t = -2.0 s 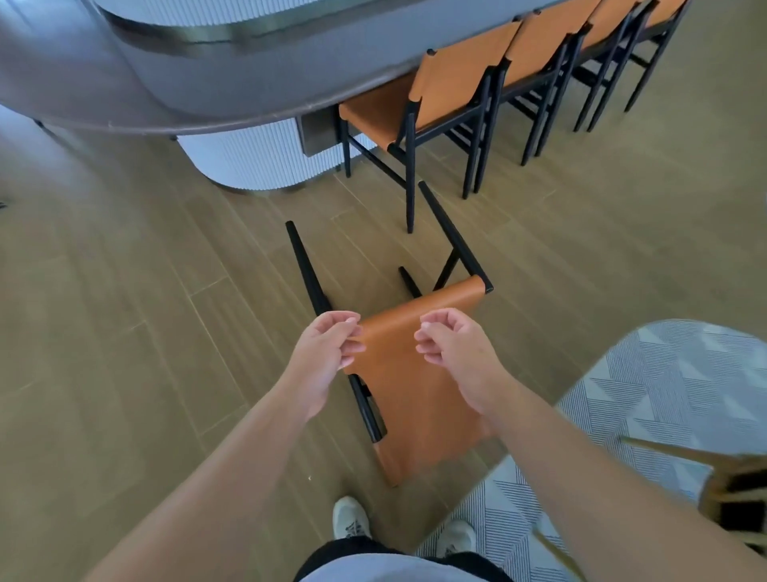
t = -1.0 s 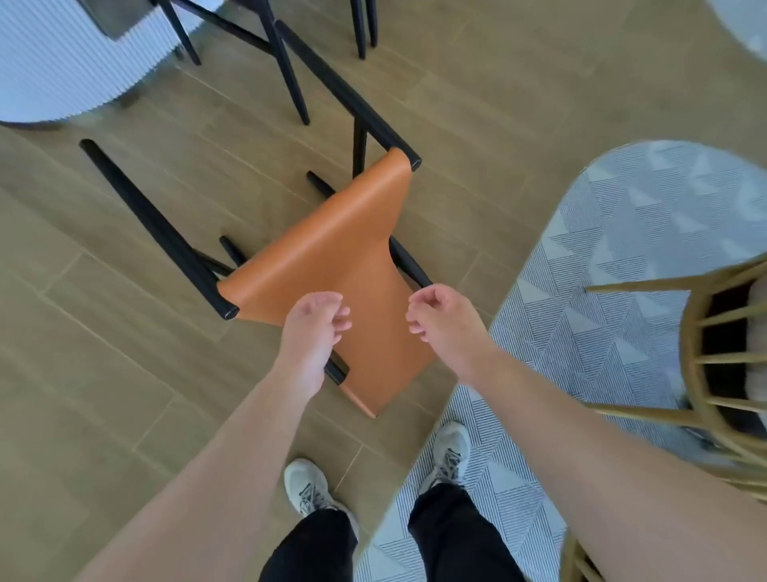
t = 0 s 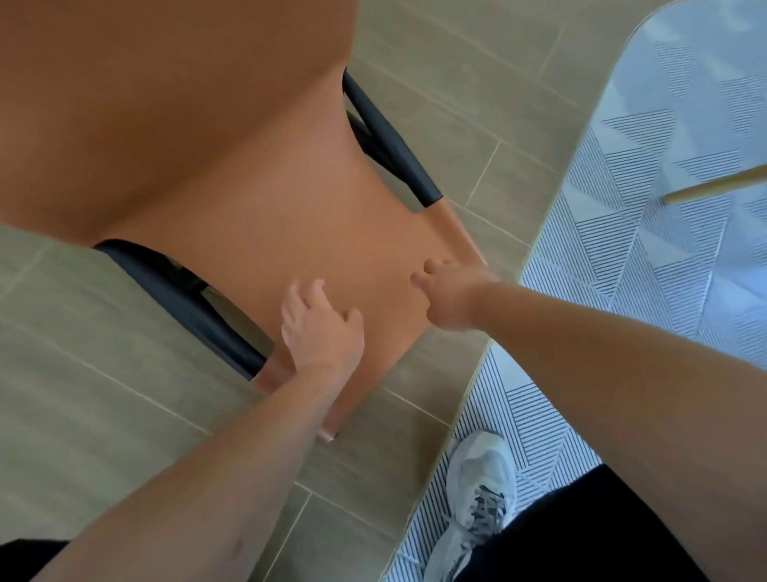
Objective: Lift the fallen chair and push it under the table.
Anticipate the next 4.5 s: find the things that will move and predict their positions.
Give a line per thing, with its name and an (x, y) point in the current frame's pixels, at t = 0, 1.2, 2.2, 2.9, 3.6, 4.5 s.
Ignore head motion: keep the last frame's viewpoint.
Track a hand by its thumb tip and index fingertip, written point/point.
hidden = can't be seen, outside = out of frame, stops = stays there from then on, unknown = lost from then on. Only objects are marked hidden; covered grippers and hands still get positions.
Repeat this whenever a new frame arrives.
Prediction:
orange leather chair with black frame: (234, 174) (239, 183) (202, 147) outside outside hidden
left hand: (348, 307)/(315, 280) (382, 373)/(383, 320) (347, 405)/(363, 326) (218, 328)/(302, 165) unknown
right hand: (435, 301)/(417, 280) (425, 325)/(396, 288) (416, 328)/(368, 296) (424, 162)/(302, 104) unknown

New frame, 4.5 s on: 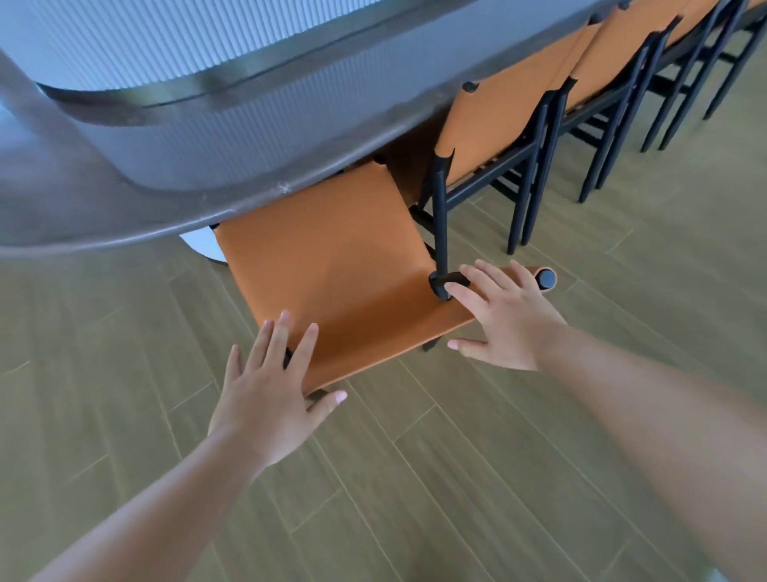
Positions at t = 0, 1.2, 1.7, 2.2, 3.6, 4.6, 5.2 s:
orange leather chair with black frame: (354, 300) (341, 208) (323, 190) (328, 191) (310, 187) (313, 187) (324, 183)
left hand: (342, 387)/(308, 324) (274, 257)/(261, 200) (265, 222)/(247, 178) (263, 220)/(234, 179) (249, 201)/(218, 172) (243, 209)/(212, 169) (269, 184)/(237, 173)
right hand: (449, 343)/(451, 286) (395, 203)/(378, 180) (382, 185)/(373, 162) (380, 173)/(373, 135) (364, 160)/(360, 126) (358, 162)/(357, 131) (375, 157)/(378, 124)

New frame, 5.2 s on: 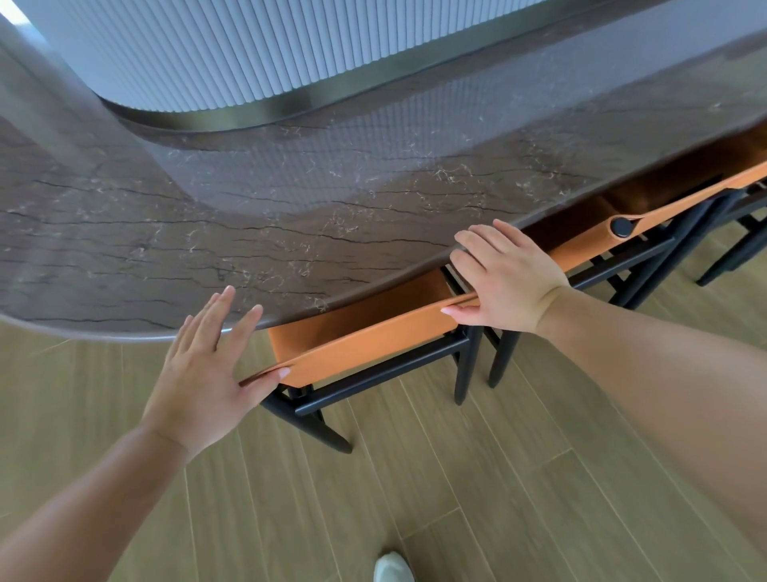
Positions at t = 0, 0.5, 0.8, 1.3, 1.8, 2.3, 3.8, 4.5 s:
orange leather chair with black frame: (369, 348) (375, 343) (375, 350) (390, 395) (378, 292) (378, 292) (378, 292) hidden
left hand: (289, 368)/(256, 314) (301, 371)/(263, 308) (308, 368)/(266, 303) (299, 443)/(237, 368) unknown
right hand: (450, 307)/(465, 254) (460, 302)/(475, 256) (462, 305)/(471, 248) (452, 373)/(462, 286) (609, 460)/(555, 411) unknown

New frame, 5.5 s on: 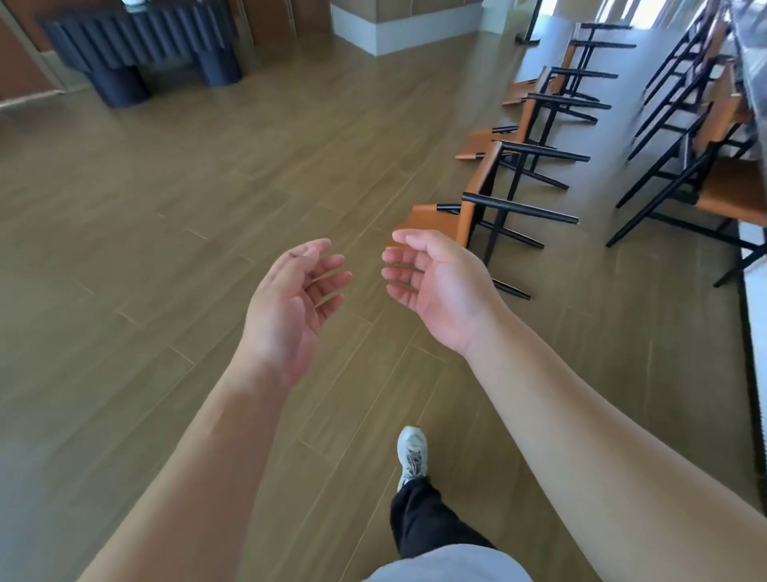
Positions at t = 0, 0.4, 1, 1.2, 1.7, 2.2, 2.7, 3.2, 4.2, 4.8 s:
left hand: (314, 252)/(330, 242) (362, 114)/(372, 110) (378, 72)/(387, 68) (365, 53)/(372, 50) outside outside outside outside (445, 13)/(447, 16) (445, 102)/(446, 104)
right hand: (404, 238)/(391, 235) (430, 113)/(419, 112) (428, 77)/(419, 75) (409, 57)/(401, 56) (384, 13)/(380, 15) outside outside outside (439, 28)/(442, 26) (434, 109)/(437, 107)

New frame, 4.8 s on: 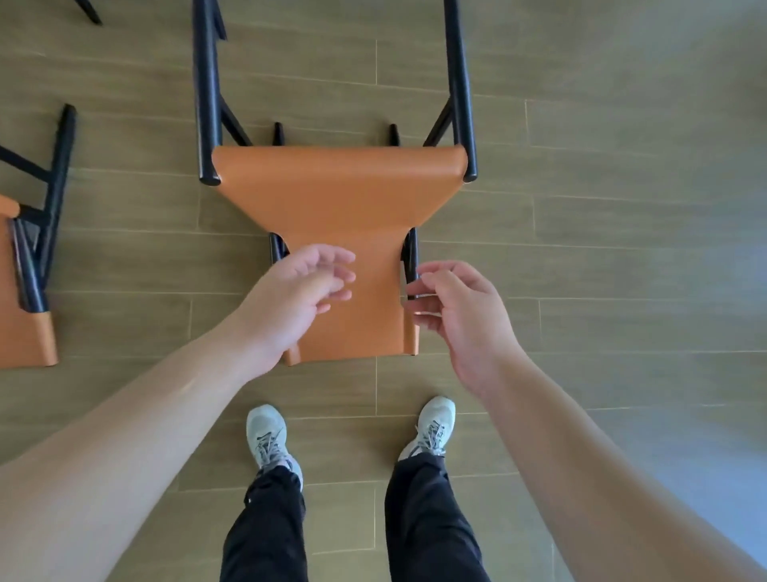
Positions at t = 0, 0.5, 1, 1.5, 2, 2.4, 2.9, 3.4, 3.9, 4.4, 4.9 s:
orange leather chair with black frame: (344, 222) (344, 222) (344, 222) (345, 253) (346, 251) (345, 248) (345, 251) (341, 245) (339, 210) (339, 141) (320, 43)
left hand: (334, 273)/(357, 257) (348, 330)/(358, 325) (331, 351)/(344, 328) (330, 358)/(348, 333) (327, 356)/(349, 334) (326, 355)/(349, 332) (318, 354)/(349, 335) (318, 353)/(345, 335) (308, 332)/(344, 310) (297, 273)/(336, 246) (229, 155)/(279, 122)
right hand: (427, 279)/(414, 271) (383, 327)/(383, 322) (380, 349)/(375, 329) (372, 352)/(356, 326) (375, 352)/(355, 326) (375, 351)/(354, 327) (377, 353)/(357, 325) (378, 352)/(354, 329) (390, 331)/(354, 305) (396, 272)/(362, 244) (410, 160)/(383, 133)

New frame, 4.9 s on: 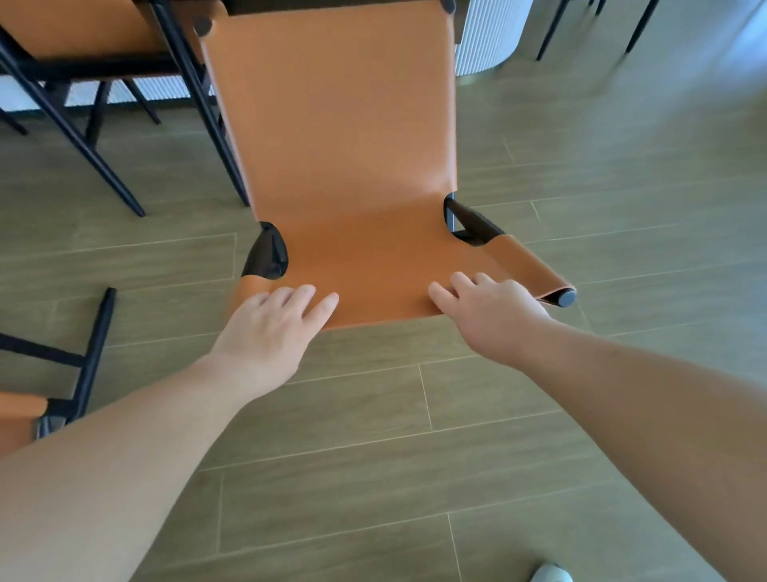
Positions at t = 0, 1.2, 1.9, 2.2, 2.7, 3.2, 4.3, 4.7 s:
orange leather chair with black frame: (354, 210) (350, 68) (337, 35) (331, 30) (327, 19) (330, 19) outside outside
left hand: (271, 340)/(322, 294) (279, 97)/(280, 56) outside outside outside outside outside outside
right hand: (476, 308)/(437, 284) (445, 77)/(414, 36) outside outside outside outside outside outside

